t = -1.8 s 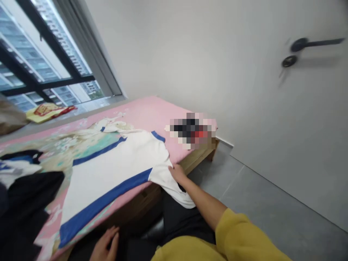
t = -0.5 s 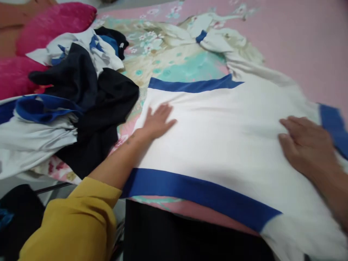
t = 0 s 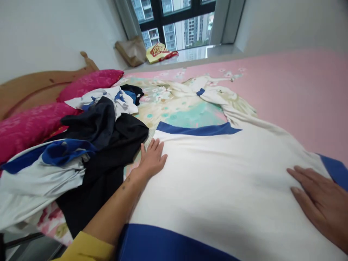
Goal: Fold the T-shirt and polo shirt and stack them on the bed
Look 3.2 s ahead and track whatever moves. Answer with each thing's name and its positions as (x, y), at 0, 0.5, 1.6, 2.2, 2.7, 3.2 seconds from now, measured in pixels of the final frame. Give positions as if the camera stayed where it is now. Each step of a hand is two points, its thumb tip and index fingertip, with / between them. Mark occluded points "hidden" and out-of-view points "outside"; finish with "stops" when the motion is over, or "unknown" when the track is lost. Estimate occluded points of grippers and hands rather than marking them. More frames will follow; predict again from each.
white long-sleeved shirt with blue trim: (223, 185) (225, 183) (215, 187) (213, 186) (209, 183) (219, 195)
right hand: (294, 193)/(288, 168) (293, 190)/(289, 167) (236, 161)/(229, 150) (273, 138)/(276, 127) (309, 180)/(311, 163) outside

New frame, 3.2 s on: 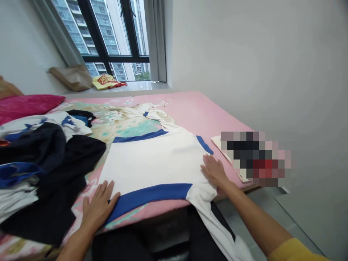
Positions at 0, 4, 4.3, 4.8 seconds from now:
white long-sleeved shirt with blue trim: (155, 165) (158, 154) (156, 156) (155, 154)
left hand: (114, 195)/(111, 183) (107, 190)/(105, 187) (106, 183)/(103, 183) (107, 180)/(103, 177)
right hand: (204, 167)/(205, 158) (206, 165)/(209, 169) (204, 165)/(207, 166) (205, 161)/(208, 164)

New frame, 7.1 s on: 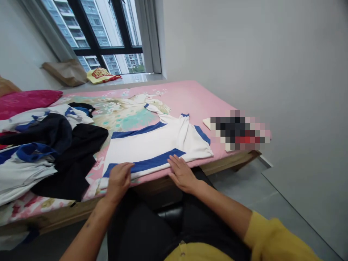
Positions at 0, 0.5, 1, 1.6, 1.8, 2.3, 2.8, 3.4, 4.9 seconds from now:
white long-sleeved shirt with blue trim: (155, 147) (156, 147) (155, 147) (157, 147) (156, 145) (157, 144) (168, 136) (168, 137) (158, 148)
left hand: (130, 171)/(133, 165) (137, 174)/(134, 165) (150, 172)/(147, 162) (126, 174)/(122, 165) (126, 174)/(121, 165) (150, 146)/(149, 147) (186, 115)/(186, 115) (187, 104)/(184, 104) (180, 159)/(172, 160)
right hand: (170, 175)/(167, 163) (211, 151)/(211, 143) (182, 166)/(179, 157) (185, 162)/(182, 156) (185, 155)/(180, 154) (182, 152)/(177, 152) (181, 151)/(178, 150) (182, 149)/(179, 150) (193, 155)/(190, 155)

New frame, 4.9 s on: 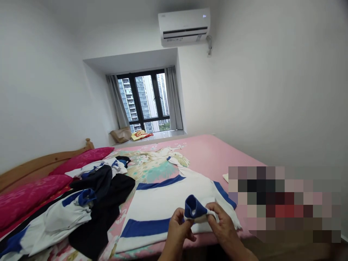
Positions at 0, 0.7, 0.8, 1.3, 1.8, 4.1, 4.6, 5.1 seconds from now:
white long-sleeved shirt with blue trim: (177, 202) (181, 197) (181, 198) (183, 194) (188, 200) (181, 208) (182, 206) (178, 204)
left hand: (196, 217)/(190, 219) (195, 211)/(189, 211) (196, 211)/(190, 212) (198, 213)/(193, 189) (193, 172)/(199, 170) (151, 230)/(150, 216) (144, 213)/(145, 212) (150, 220)/(152, 212)
right hand: (209, 215)/(207, 215) (206, 210)/(205, 209) (206, 212)/(206, 207) (205, 206)/(201, 203) (194, 238)/(191, 234) unknown

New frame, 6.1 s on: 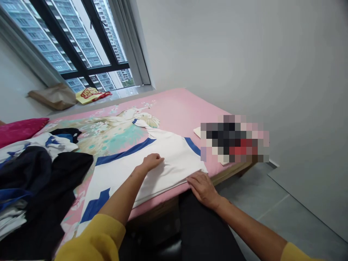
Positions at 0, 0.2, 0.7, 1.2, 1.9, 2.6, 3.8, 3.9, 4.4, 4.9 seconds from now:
white long-sleeved shirt with blue trim: (150, 165) (150, 165) (147, 164) (146, 166) (144, 168) (148, 174) (146, 175) (144, 175) (145, 171) (144, 172)
left hand: (164, 159)/(159, 163) (165, 159)/(158, 164) (163, 155)/(159, 161) (155, 184)/(155, 173) (172, 174)/(174, 164) (126, 196)/(128, 184) (94, 215)/(104, 208) (108, 205)/(119, 198) (131, 194)/(130, 181) (131, 194)/(130, 181)
right hand: (193, 185)/(186, 178) (196, 176)/(190, 169) (199, 168)/(195, 162) (207, 169)/(205, 166) (180, 182)/(181, 170) (169, 179)/(170, 167) (166, 181)/(164, 172) (156, 181)/(154, 173) (181, 167)/(180, 157) (193, 159)/(191, 152)

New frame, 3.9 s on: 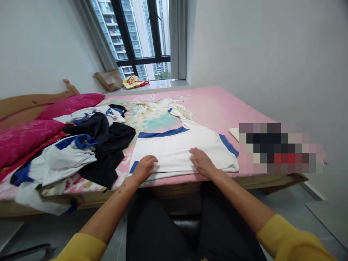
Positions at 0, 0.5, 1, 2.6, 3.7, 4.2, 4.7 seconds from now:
white long-sleeved shirt with blue trim: (181, 151) (178, 150) (177, 150) (179, 153) (175, 155) (181, 154) (178, 159)
left hand: (151, 164)/(158, 162) (165, 164)/(165, 154) (165, 164)/(164, 154) (143, 136)/(145, 133) (142, 136)/(144, 135) (135, 143)/(137, 142) (131, 160)/(137, 157)
right hand: (190, 158)/(188, 152) (212, 155)/(212, 147) (226, 152)/(224, 146) (192, 145)/(190, 140) unknown

